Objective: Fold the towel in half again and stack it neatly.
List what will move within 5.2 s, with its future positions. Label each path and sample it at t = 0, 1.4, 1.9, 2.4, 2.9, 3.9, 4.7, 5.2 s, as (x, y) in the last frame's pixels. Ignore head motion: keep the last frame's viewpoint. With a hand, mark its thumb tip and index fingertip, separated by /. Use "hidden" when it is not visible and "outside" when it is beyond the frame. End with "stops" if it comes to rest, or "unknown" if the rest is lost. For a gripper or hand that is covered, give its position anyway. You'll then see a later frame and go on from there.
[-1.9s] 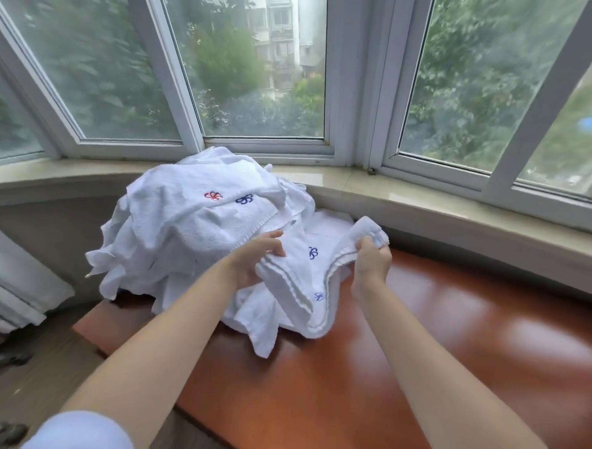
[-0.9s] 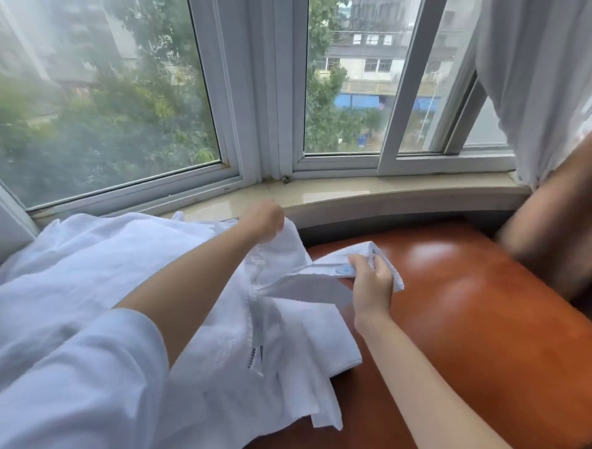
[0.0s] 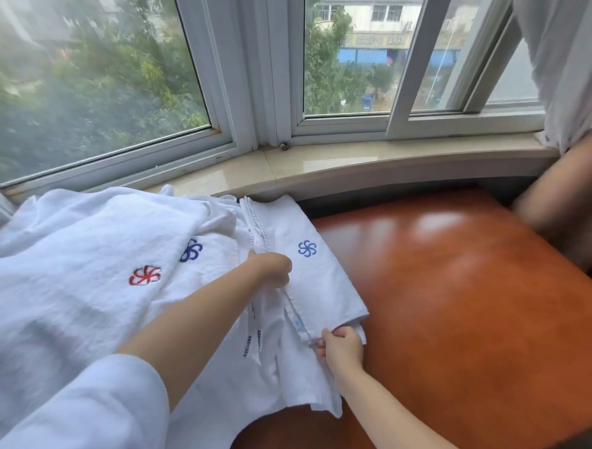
white towel with blue flower: (305, 264) (308, 263) (304, 265) (308, 266) (307, 268) (315, 318) stops
white towel with red flower: (92, 273) (92, 273) (92, 273) (92, 273) (92, 273) (95, 292) outside (47, 287)
left hand: (278, 272)/(284, 269) (280, 314)/(279, 312) (282, 334)/(284, 332) (279, 300)/(284, 303) (276, 292)/(280, 295) outside outside outside
right hand: (326, 331)/(326, 336) (317, 319)/(322, 316) (333, 301)/(335, 308) (339, 318)/(334, 305) (332, 333)/(316, 323) (93, 308)/(110, 301) outside outside

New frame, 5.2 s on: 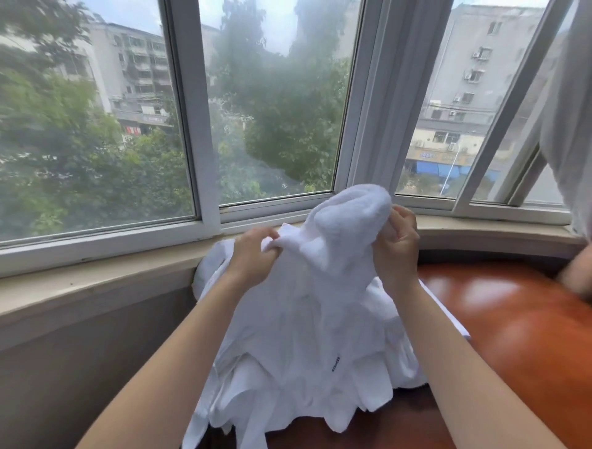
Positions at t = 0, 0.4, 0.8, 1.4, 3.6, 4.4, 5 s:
white towel with red flower: (338, 245) (407, 249) (476, 260) (584, 301) outside (544, 346) (577, 345)
left hand: (280, 244)/(283, 242) (410, 210)/(413, 206) (496, 223)/(500, 220) outside outside (586, 336)/outside outside
right hand: (365, 222)/(368, 209) (447, 236)/(463, 225) (523, 244)/(541, 235) outside outside (585, 338)/(558, 326) outside

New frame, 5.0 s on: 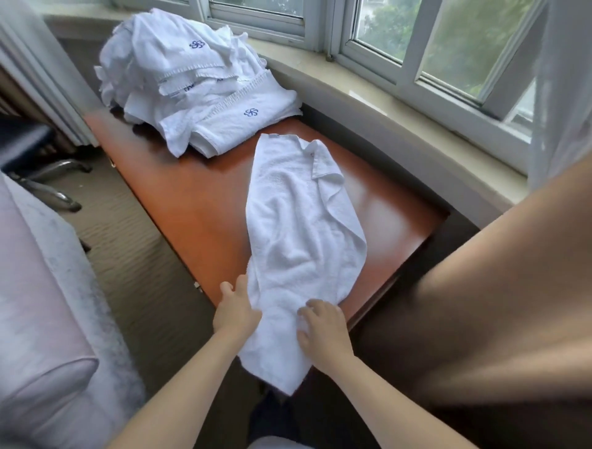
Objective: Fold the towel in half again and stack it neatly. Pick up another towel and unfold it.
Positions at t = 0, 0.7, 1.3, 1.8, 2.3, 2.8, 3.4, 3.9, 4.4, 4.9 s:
white towel with red flower: (296, 250) (310, 274) (314, 291) (316, 275) (290, 223) (289, 215) (291, 222) (301, 219) (303, 232) (290, 251)
left hand: (252, 306)/(245, 281) (263, 376)/(274, 348) (216, 361)/(230, 359) (220, 325)/(223, 298) (232, 193)/(232, 211) (265, 191)/(253, 197) (275, 206)/(261, 206) (275, 206)/(269, 212) (269, 226)/(264, 233) (245, 221)/(233, 230)
right hand: (299, 322)/(298, 312) (342, 348)/(327, 344) (414, 334)/(419, 317) (393, 296)/(411, 285) (344, 210)/(355, 189) (316, 207)/(310, 212) (318, 192)/(318, 192) (318, 205)/(323, 192) (315, 214)/(319, 216) (333, 209)/(340, 221)

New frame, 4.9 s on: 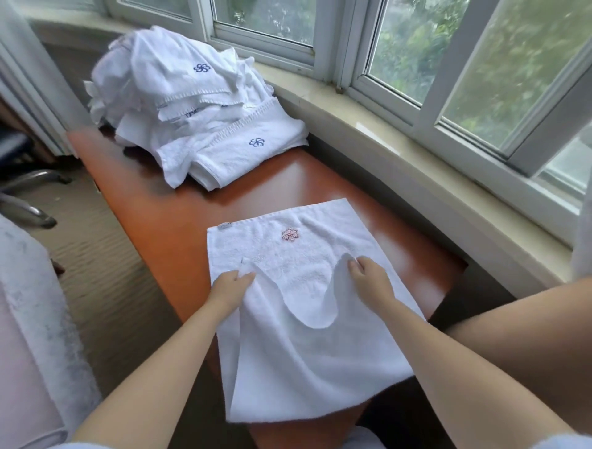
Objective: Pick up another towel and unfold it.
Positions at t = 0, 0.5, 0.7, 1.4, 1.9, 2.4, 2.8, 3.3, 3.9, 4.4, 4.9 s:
white towel with red flower: (305, 310) (300, 281) (298, 276) (301, 272) (301, 274) (287, 237) (294, 237) (291, 264) (303, 269) (306, 281) (292, 272)
left hand: (253, 272)/(241, 286) (212, 235)/(213, 240) (210, 233)/(210, 244) (219, 225)/(218, 226) (218, 221)/(216, 225) (185, 177)/(184, 180) (141, 166)/(139, 170) (196, 192)/(195, 192) (171, 183)/(192, 178) (199, 221)/(206, 213) (209, 275)/(187, 270)
right hand: (352, 262)/(361, 277) (356, 197)/(353, 207) (349, 204)/(348, 209) (344, 197)/(349, 203) (330, 202)/(337, 208) (376, 165)/(384, 178) (454, 145)/(438, 168) (430, 170)/(417, 174) (466, 156)/(448, 170) (398, 176)/(387, 177) (384, 269)/(394, 261)

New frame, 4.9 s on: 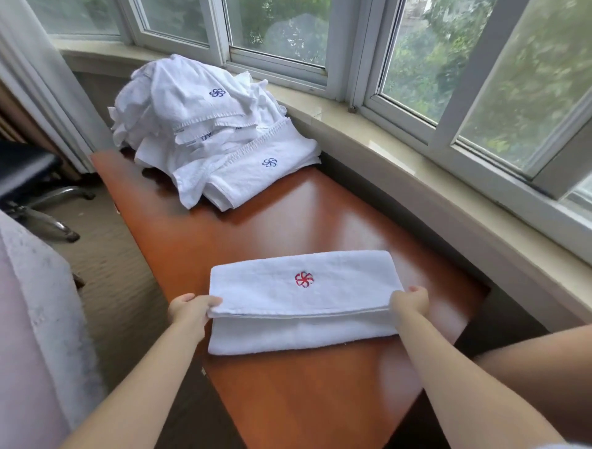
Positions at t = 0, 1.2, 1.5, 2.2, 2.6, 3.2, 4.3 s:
white towel with red flower: (305, 298) (314, 322) (310, 342) (222, 337) (164, 272) (192, 166) (253, 111)
left hand: (221, 301)/(200, 295) (238, 331)/(234, 330) (231, 328)/(233, 323) (125, 345)/(124, 279) (98, 243)/(104, 222) (157, 114)/(164, 93) (263, 54)/(276, 58)
right hand: (401, 297)/(412, 287) (392, 305)/(403, 302) (382, 286)/(384, 276) (266, 249)/(267, 240) (218, 205)/(220, 202) (237, 127)/(237, 130) (237, 100)/(231, 102)

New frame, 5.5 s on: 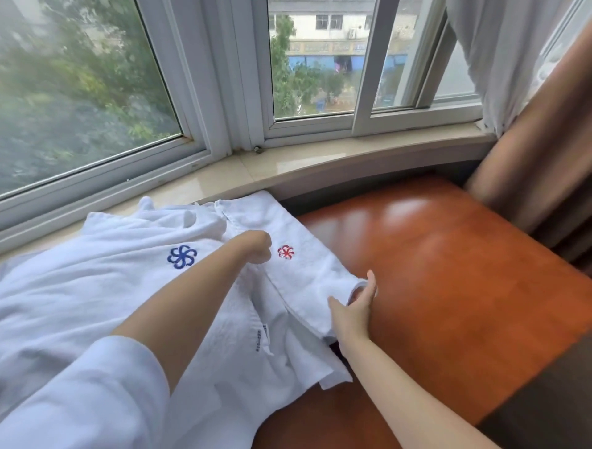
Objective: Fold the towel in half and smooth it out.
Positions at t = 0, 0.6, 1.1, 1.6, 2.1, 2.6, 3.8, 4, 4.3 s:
white towel with red flower: (291, 259) (294, 267) (291, 275) (282, 302) stops
white towel with navy flower: (130, 282) (130, 282) (130, 282) (141, 298) (117, 300) (34, 309) (118, 308) (232, 273) (337, 254)
left hand: (261, 250)/(262, 246) (274, 287)/(273, 282) (246, 275)/(257, 266) (111, 283)/(122, 266) (29, 303)/(36, 302) outside outside (128, 315)/(155, 273) (315, 265)/(313, 247)
right hand: (332, 299)/(368, 272) (306, 331)/(342, 306) (303, 324)/(324, 310) (203, 298)/(206, 293) (137, 289)/(152, 296) outside/(45, 283) (174, 260)/(124, 264) (301, 224)/(266, 221) (405, 202)/(388, 214)

